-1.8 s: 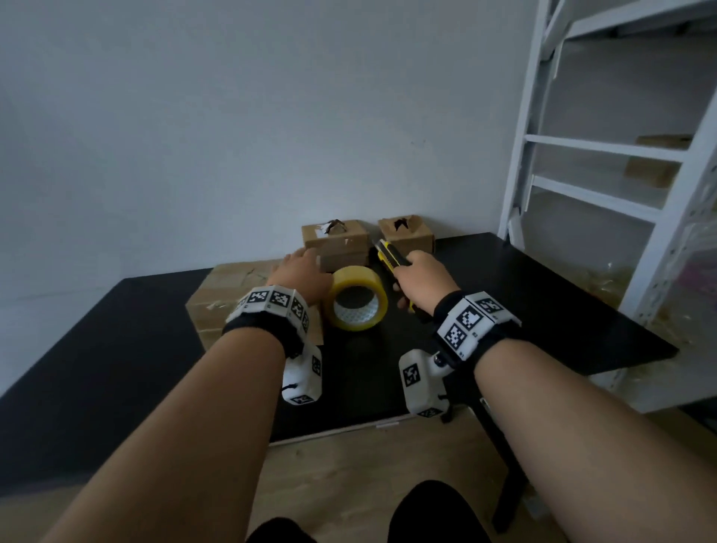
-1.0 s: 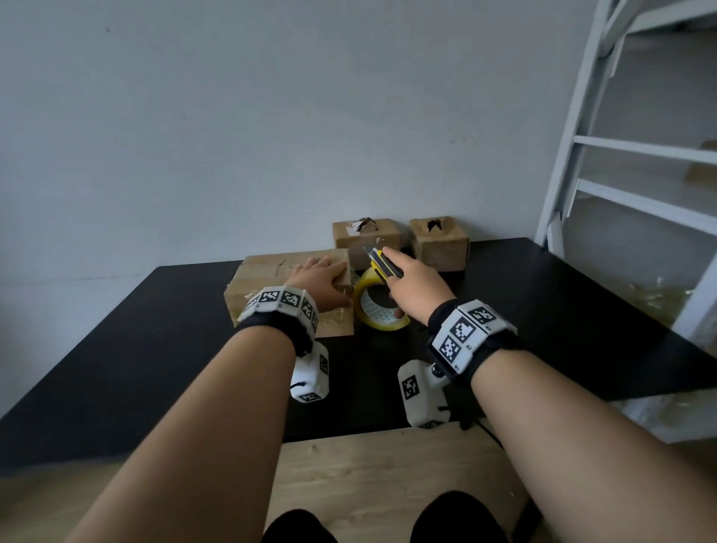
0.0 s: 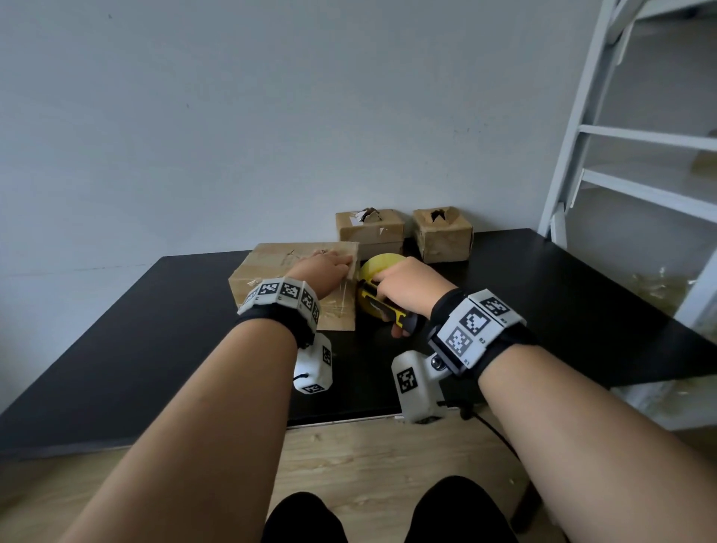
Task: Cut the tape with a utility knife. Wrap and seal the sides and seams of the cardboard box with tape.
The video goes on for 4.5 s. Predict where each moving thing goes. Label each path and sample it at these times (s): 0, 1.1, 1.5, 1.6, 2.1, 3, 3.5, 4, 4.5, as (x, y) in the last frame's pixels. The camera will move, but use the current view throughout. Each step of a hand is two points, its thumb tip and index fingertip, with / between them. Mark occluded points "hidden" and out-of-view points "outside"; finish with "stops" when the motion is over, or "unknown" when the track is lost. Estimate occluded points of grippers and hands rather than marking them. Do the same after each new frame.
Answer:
yellow and black utility knife: (388, 309) hidden hidden hidden hidden (422, 284) stops
yellow tape roll: (379, 280) (388, 286) (387, 289) (385, 279) (388, 265) (403, 249) (393, 244) (382, 240) (389, 270)
large cardboard box: (291, 277) (291, 277) (291, 276) (292, 276) (297, 280) (324, 273) (316, 269) (321, 273) (321, 273)
left hand: (325, 272)/(336, 252) (353, 271)/(353, 264) (356, 273)/(344, 277) (353, 272)/(345, 274) (335, 285)/(341, 266) (338, 272)/(338, 243) (352, 263)/(334, 262) (362, 216)/(365, 227) (351, 223)/(356, 237)
right hand: (381, 286)/(376, 287) (384, 252)/(387, 246) (374, 271)/(384, 277) (381, 271)/(388, 278) (388, 263)/(392, 263) (406, 250)/(410, 241) (398, 243)/(399, 232) (382, 233)/(387, 224) (371, 238)/(389, 243)

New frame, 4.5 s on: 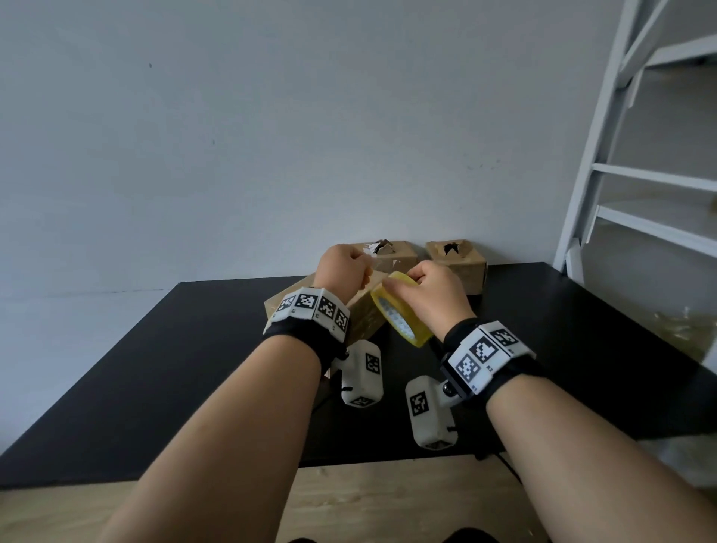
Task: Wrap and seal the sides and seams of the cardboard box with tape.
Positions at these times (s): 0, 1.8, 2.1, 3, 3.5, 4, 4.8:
left hand: (366, 259)/(371, 273) (305, 231)/(307, 236) (321, 258)/(308, 261) (323, 282)/(309, 276) (331, 284)/(321, 273) (328, 284)/(313, 279) (328, 276)/(329, 266)
right hand: (386, 276)/(403, 281) (394, 269)/(407, 284) (388, 266)/(400, 276) (384, 280)/(396, 287) (389, 279)/(396, 286) (390, 282)/(394, 290) (387, 282)/(389, 293)

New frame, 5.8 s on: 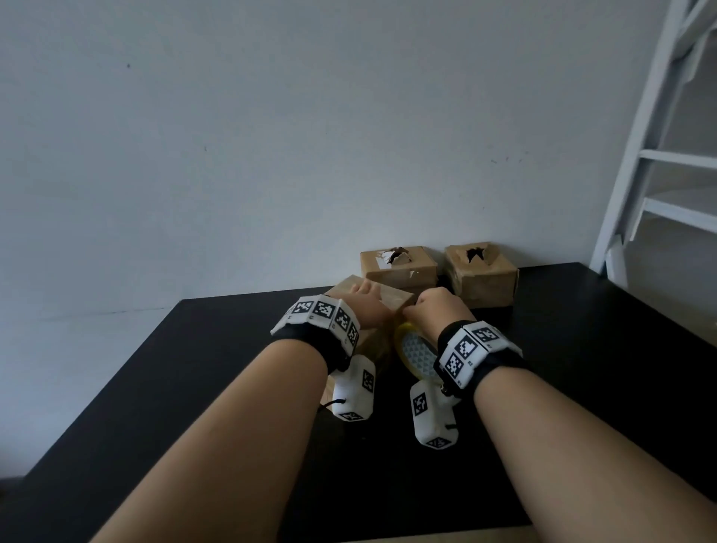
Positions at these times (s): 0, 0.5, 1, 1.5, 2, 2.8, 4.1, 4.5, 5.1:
yellow tape roll: (420, 349) (427, 351) (409, 320) (384, 294) (420, 341) (395, 342) (375, 298) (401, 367) (375, 322)
large cardboard box: (361, 334) (345, 329) (354, 337) (332, 323) (339, 328) (338, 327) (336, 329) (337, 322) (320, 312)
left hand: (396, 314)/(378, 284) (393, 350)/(391, 292) (349, 330)/(370, 281) (334, 313)/(348, 284) (332, 305)/(343, 292) (348, 347)/(355, 279) (326, 311)/(343, 276) (327, 308)/(332, 267) (326, 339)/(312, 273)
right hand: (403, 310)/(411, 319) (410, 308)/(423, 329) (389, 267)/(412, 286) (380, 254)/(387, 274) (391, 302)/(415, 314) (370, 291)/(395, 307) (366, 251)/(375, 281) (370, 313)/(399, 338) (357, 274)/(367, 302)

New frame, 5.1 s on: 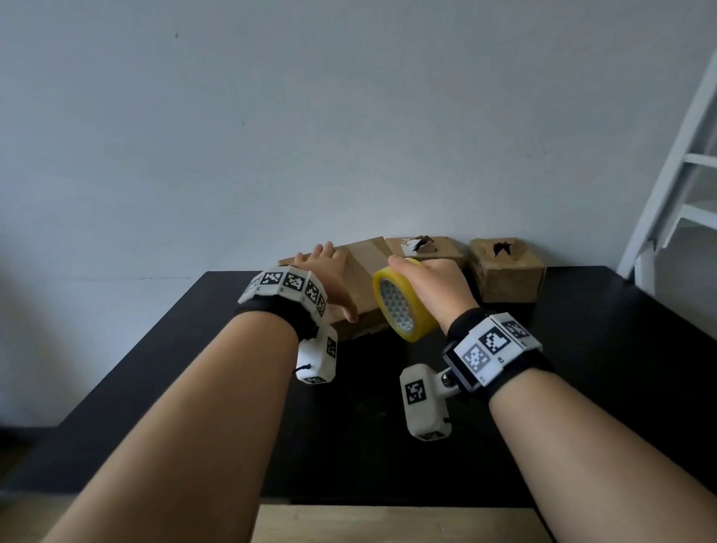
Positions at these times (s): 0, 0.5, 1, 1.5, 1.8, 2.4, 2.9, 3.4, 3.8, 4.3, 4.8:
yellow tape roll: (404, 303) (407, 343) (396, 330) (408, 301) (409, 292) (384, 261) (397, 279) (409, 321) (410, 336) (406, 351) (397, 346)
large cardboard box: (352, 289) (352, 289) (344, 295) (355, 308) (358, 305) (341, 285) (340, 286) (346, 283) stops
left hand: (352, 317)/(342, 253) (349, 311)/(337, 259) (351, 318)/(331, 272) (358, 305)/(336, 295) (360, 297)/(335, 290) (356, 290)/(327, 254) (340, 325)/(328, 240) (341, 322)/(329, 239) (341, 320)/(327, 236) (340, 316)/(327, 238) (342, 308)/(326, 235)
right hand: (391, 255)/(397, 284) (390, 298)/(402, 322) (379, 287)/(393, 307) (394, 248)/(418, 276) (402, 246)/(406, 275) (374, 213)/(391, 241) (370, 232)/(395, 246) (387, 268)/(411, 291) (390, 289)/(409, 308) (393, 299)/(408, 327) (384, 301)/(396, 320)

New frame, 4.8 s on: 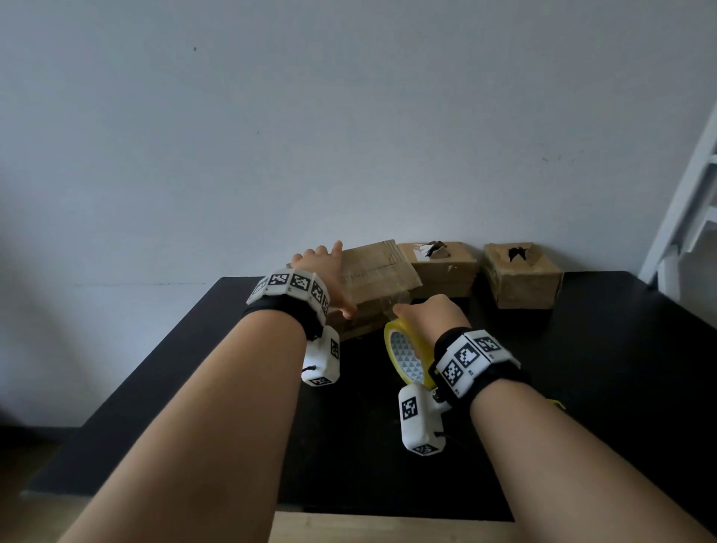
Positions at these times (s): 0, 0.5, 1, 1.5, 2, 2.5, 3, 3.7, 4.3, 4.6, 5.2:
yellow tape roll: (410, 354) (443, 336) (455, 305) (455, 318) (464, 359) (441, 355) (427, 341) (422, 342) (429, 355) (433, 350) (430, 344)
large cardboard box: (361, 287) (384, 315) (394, 316) (392, 308) (394, 301) (386, 299) (367, 304) (373, 312) (377, 321) (378, 322) (374, 328)
left hand: (355, 315)/(338, 242) (393, 305)/(375, 271) (393, 289)/(387, 267) (386, 274)/(368, 286) (381, 271)/(360, 283) (367, 265)/(348, 276) (350, 273)/(334, 288) (371, 287)/(366, 279) (381, 304)/(388, 296) (384, 317)/(387, 300) (375, 352)/(382, 293)
right hand: (397, 308)/(409, 327) (426, 280)/(442, 305) (445, 249)/(444, 286) (438, 269)/(444, 287) (438, 306)/(451, 333) (418, 311)/(431, 329) (403, 305)/(417, 316) (401, 304)/(415, 315) (412, 313)/(419, 329) (411, 303)/(426, 320) (404, 294)/(424, 314)

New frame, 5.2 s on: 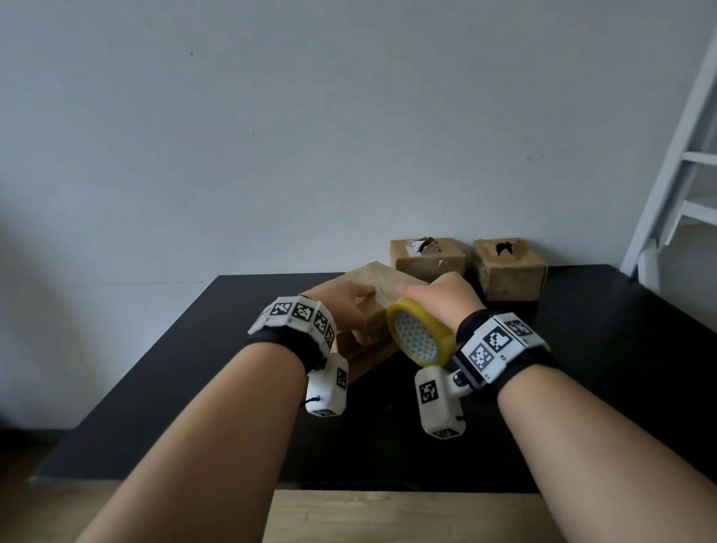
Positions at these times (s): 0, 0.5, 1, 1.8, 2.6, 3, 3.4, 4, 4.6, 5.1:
yellow tape roll: (420, 331) (426, 303) (422, 306) (392, 331) (422, 308) (402, 285) (420, 346) (410, 348) stops
large cardboard box: (367, 318) (371, 298) (364, 285) (358, 283) (375, 308) (367, 308) (376, 295) (359, 312) stops
left hand: (368, 340)/(374, 285) (368, 288)/(373, 269) (354, 268)/(356, 265) (337, 251)/(349, 244) (371, 299)/(369, 263) (355, 273)/(351, 253) (352, 271)/(346, 257) (322, 290)/(324, 297) (364, 287)/(353, 275) (368, 340)/(359, 290)
right hand: (394, 284)/(414, 304) (412, 259)/(419, 283) (412, 264)/(438, 283) (379, 288)/(390, 304) (407, 255)/(430, 286) (399, 246)/(416, 269) (393, 294)/(418, 319) (387, 305)/(407, 324) (387, 303)/(402, 316) (386, 303)/(404, 318)

